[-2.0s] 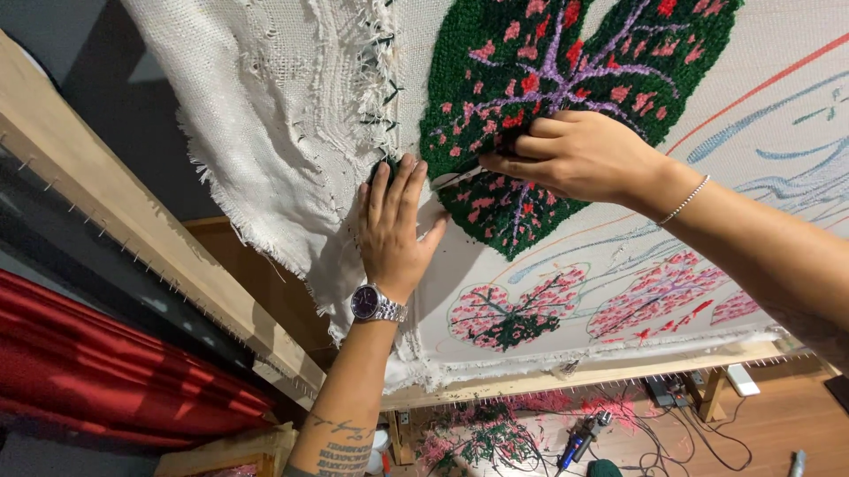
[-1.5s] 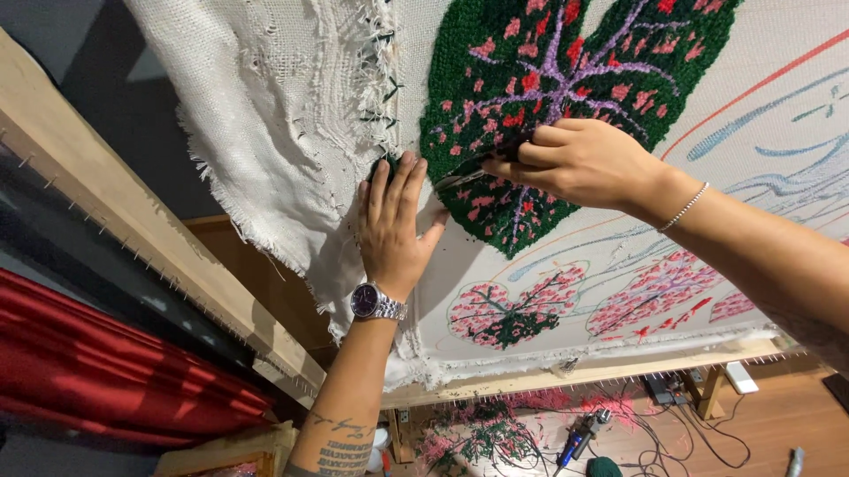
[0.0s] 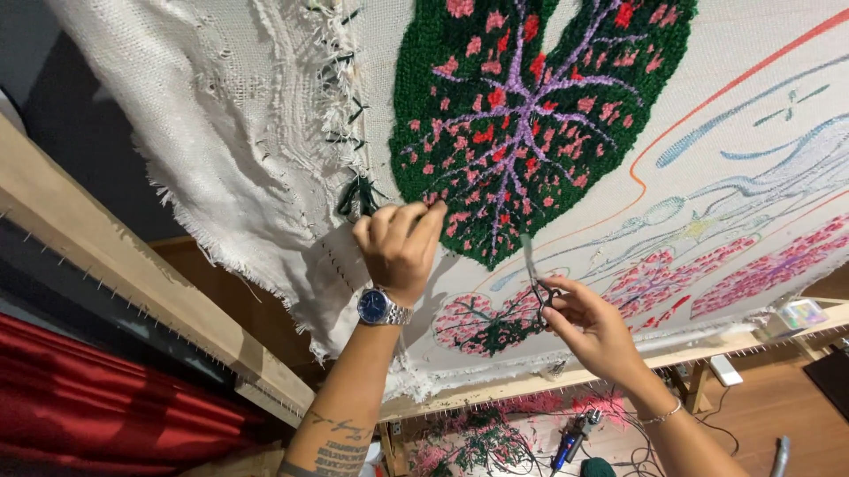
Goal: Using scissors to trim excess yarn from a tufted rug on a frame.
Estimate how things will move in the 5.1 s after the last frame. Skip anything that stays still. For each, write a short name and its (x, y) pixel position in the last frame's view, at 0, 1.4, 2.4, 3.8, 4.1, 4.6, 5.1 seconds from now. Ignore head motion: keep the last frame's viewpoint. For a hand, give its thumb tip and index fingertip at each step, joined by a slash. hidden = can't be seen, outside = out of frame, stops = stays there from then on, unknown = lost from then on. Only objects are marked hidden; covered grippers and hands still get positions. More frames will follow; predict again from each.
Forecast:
metal duckbill scissors with black handles: (536, 281) (535, 189) (530, 186) (525, 191) (532, 195) (524, 191) (521, 188)
left hand: (441, 213)/(441, 205) (481, 215)/(461, 151) (473, 217)/(450, 152) (467, 214)/(448, 154) (467, 216)/(449, 156) stops
right hand: (548, 316)/(544, 284) (557, 215)/(550, 189) (551, 216)/(545, 187) (547, 216)/(540, 190) (552, 221)/(549, 194) (544, 217)/(538, 188) (551, 210)/(535, 187)

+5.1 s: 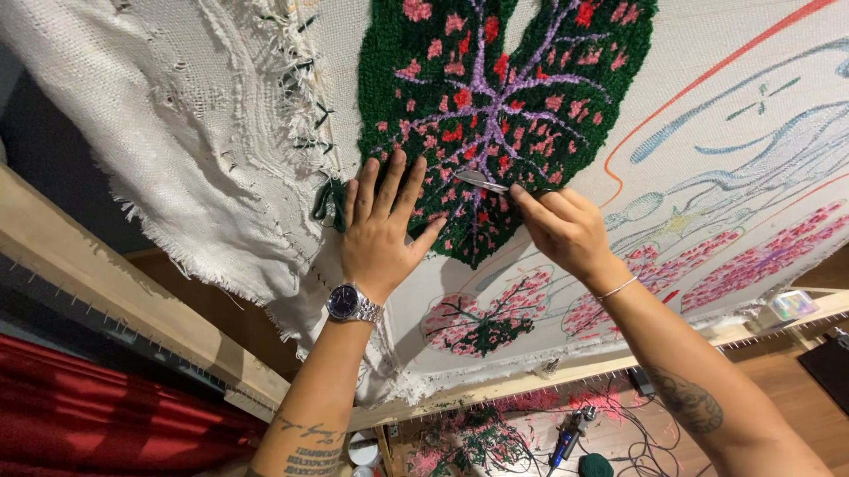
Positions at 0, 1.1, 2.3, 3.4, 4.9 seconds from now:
metal duckbill scissors with black handles: (499, 188) (492, 188) (474, 192) (528, 220) (505, 197)
right hand: (529, 210)/(512, 187) (517, 212)/(507, 181) (505, 212)/(489, 186) (530, 249)/(548, 205) (531, 226)/(517, 200)

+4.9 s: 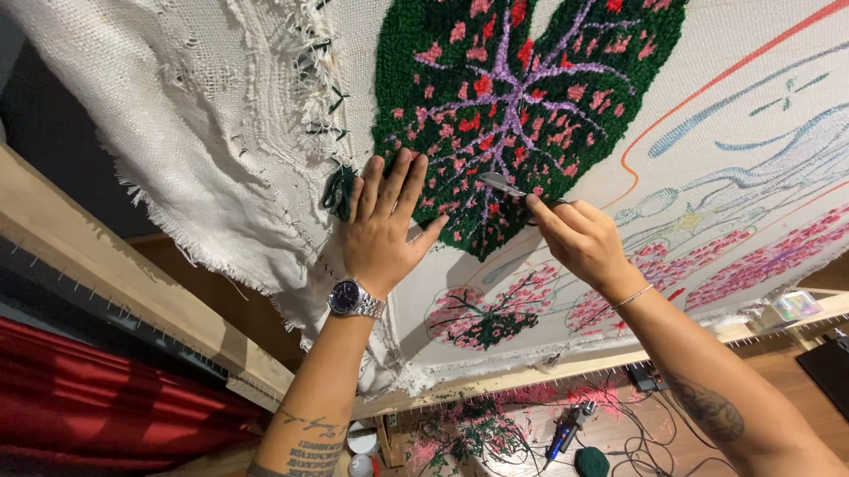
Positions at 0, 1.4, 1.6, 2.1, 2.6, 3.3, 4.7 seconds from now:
metal duckbill scissors with black handles: (517, 192) (505, 188) (507, 194) (504, 196) (516, 197) (505, 192) (499, 191)
right hand: (543, 222)/(530, 196) (530, 214)/(517, 187) (528, 220)/(521, 192) (523, 220)/(517, 191) (535, 222)/(530, 193) (536, 211)/(518, 189) (536, 206)/(512, 184)

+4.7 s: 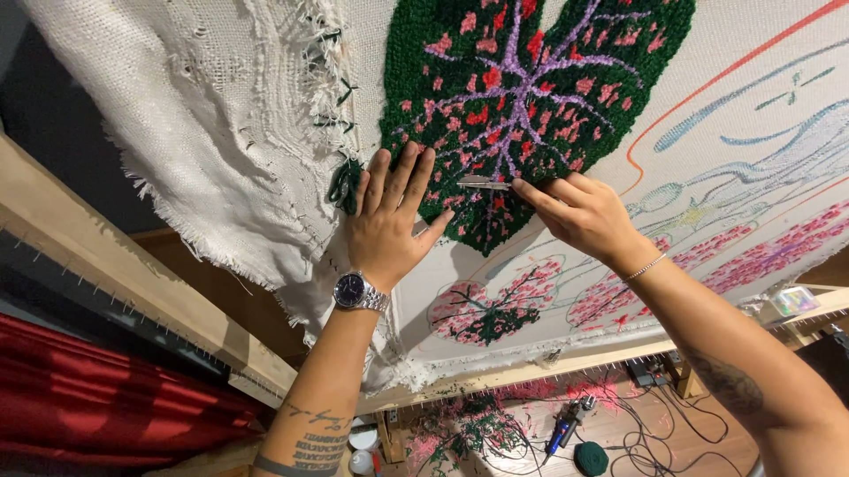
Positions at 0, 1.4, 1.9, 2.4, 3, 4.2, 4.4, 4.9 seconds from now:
metal duckbill scissors with black handles: (501, 186) (497, 170) (492, 165) (483, 163) (479, 162) (475, 167) (483, 169) (476, 174)
right hand: (539, 202)/(515, 179) (545, 181)/(512, 163) (552, 168)/(505, 155) (553, 164)/(500, 153) (553, 156)/(497, 149) (543, 172)/(495, 159) (537, 174)/(496, 157) (537, 179)/(493, 166)

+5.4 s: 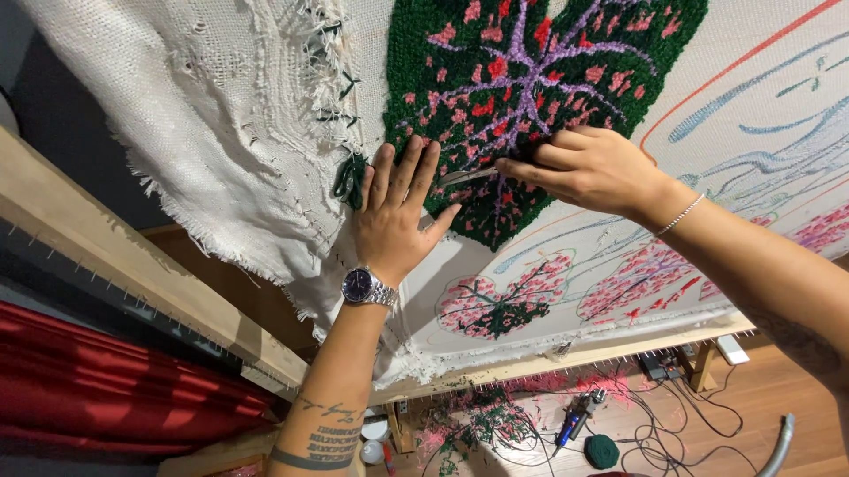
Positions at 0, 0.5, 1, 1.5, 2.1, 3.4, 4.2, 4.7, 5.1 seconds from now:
left hand: (455, 205)/(433, 146) (454, 207)/(434, 149) (456, 206)/(435, 148) (456, 206)/(430, 147) (455, 207)/(429, 145) (420, 212)/(401, 180) stops
right hand: (544, 179)/(499, 163) (536, 175)/(494, 159) (538, 182)/(499, 161) (532, 188)/(503, 164) (541, 191)/(514, 168) (521, 191)/(491, 173) (532, 188)/(492, 173) (522, 186)/(486, 168) (519, 183)/(486, 169)

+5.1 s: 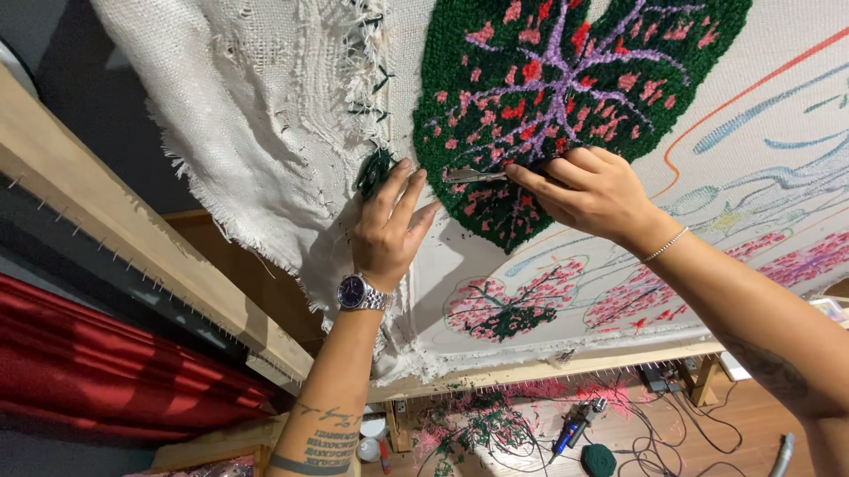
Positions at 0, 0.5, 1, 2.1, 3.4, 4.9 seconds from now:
metal duckbill scissors with black handles: (491, 176) (484, 175) (485, 175) (483, 177) (470, 183) (547, 215)
left hand: (435, 205)/(421, 174) (435, 204)/(420, 172) (434, 204)/(420, 170) (434, 203)/(421, 170) (433, 203)/(422, 170) (469, 218)/(443, 169)
right hand: (537, 183)/(506, 167) (529, 186)/(498, 168) (534, 187)/(499, 168) (530, 186)/(494, 170) (524, 195)/(484, 171) (561, 240)/(565, 211)

